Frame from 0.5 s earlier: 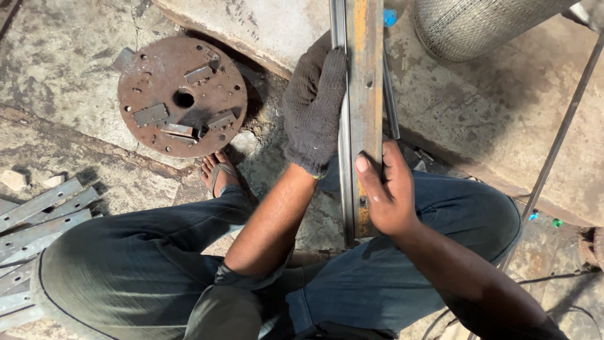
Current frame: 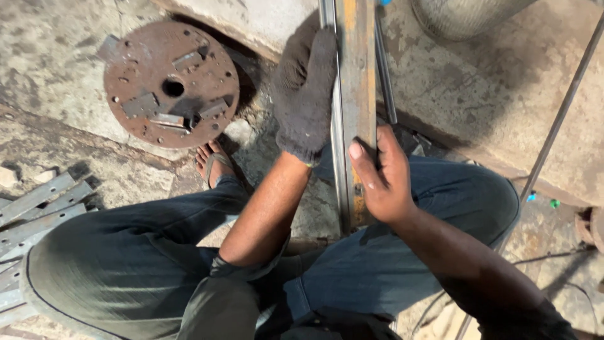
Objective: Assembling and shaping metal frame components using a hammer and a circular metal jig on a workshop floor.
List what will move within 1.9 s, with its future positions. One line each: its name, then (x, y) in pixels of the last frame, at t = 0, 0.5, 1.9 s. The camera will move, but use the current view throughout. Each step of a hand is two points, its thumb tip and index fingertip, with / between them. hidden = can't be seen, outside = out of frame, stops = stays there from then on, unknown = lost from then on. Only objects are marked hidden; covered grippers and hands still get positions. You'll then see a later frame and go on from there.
rusty flat metal bar with holes: (359, 109) (360, 120) (327, 122)
thin grey metal rod: (337, 113) (340, 125) (290, 144)
left hand: (327, 48)/(326, 23) (330, 56)/(334, 43) (294, 137)/(288, 141)
right hand: (355, 149)/(353, 141) (355, 147)/(354, 139) (335, 161)/(338, 159)

